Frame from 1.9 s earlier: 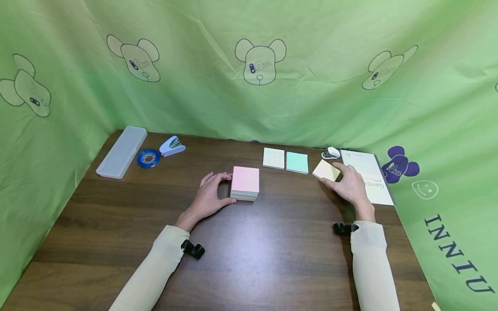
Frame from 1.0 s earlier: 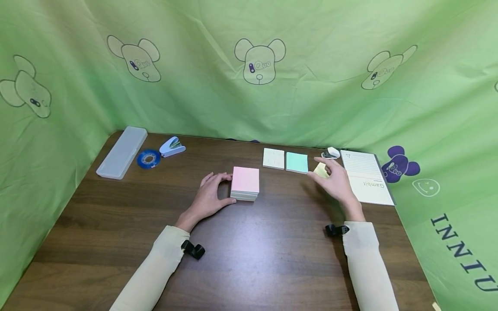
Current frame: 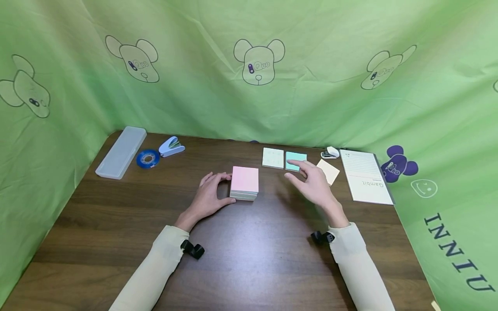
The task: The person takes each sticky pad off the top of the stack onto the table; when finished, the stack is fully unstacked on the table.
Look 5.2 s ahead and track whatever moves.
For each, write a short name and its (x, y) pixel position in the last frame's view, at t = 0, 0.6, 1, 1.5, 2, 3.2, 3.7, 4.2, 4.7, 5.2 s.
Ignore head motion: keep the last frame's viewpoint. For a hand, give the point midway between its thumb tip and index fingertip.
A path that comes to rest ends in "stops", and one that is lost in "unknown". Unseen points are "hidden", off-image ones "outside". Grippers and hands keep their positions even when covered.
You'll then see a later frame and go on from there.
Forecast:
pink sticky pad: (245, 179) (245, 179) (245, 179) (245, 179) (245, 178) (252, 175) (264, 174) (275, 173) (275, 177) (273, 181)
right hand: (291, 168) (273, 175) (261, 180) (253, 181) (251, 182) (258, 178) (270, 176) (282, 175) (281, 179) (278, 183)

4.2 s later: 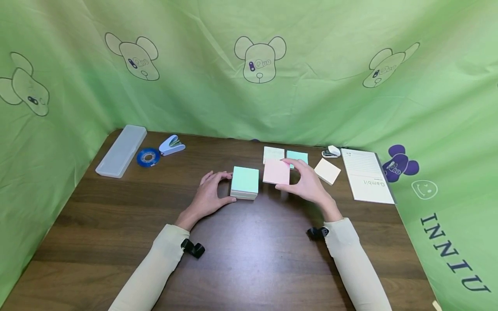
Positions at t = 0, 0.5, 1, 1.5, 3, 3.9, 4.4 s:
pink sticky pad: (276, 172) (276, 177) (274, 181) (273, 180) (269, 183) stops
right hand: (283, 174) (282, 178) (279, 182) (279, 181) (275, 175) (253, 179) (249, 181)

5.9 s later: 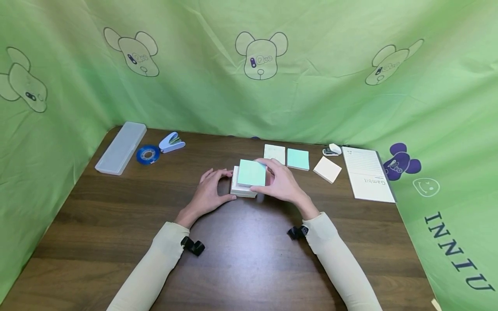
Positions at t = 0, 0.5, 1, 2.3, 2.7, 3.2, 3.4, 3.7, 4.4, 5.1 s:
mint green sticky pad: (252, 173) (261, 172) (272, 173) (299, 181) stops
right hand: (256, 175) (266, 173) (277, 176) (304, 183) (307, 184) (305, 187) (305, 186) (305, 184) (304, 184) (288, 181)

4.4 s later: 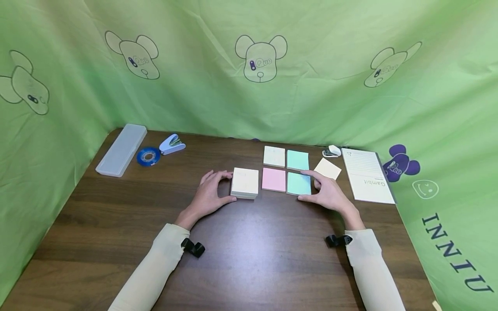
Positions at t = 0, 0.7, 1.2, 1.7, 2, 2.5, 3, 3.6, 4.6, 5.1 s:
cream sticky pad: (245, 181) (245, 181) (245, 181) (245, 181) (245, 181) (246, 181) (247, 180) (249, 180) (270, 184) (284, 186)
right hand: (303, 185) (288, 182) (274, 182) (261, 181) (255, 181) (250, 183) (251, 184) (252, 184) (275, 188) (288, 189)

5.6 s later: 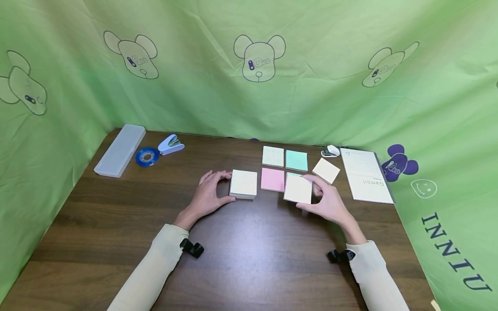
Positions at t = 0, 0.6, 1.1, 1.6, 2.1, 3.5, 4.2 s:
cream sticky pad: (298, 188) (317, 190) (325, 192) stops
right hand: (303, 192) (323, 194) (331, 196) (332, 197) (331, 198) (326, 192) (300, 188)

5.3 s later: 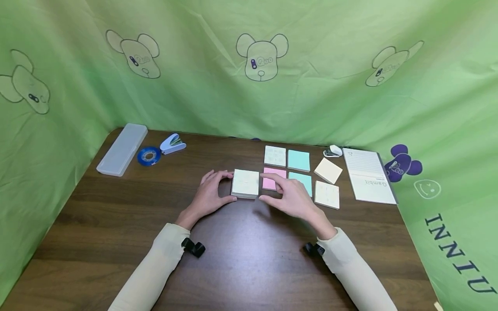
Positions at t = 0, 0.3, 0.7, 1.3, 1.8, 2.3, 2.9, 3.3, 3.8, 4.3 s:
off-white sticky pad: (246, 182) (246, 182) (246, 182) (246, 182) (246, 181) (254, 182) (265, 188) (271, 193) (273, 200) (273, 207)
right hand: (264, 187) (259, 186) (256, 183) (252, 184) (252, 184) (260, 185) (271, 192) (277, 197) (278, 204) (280, 210)

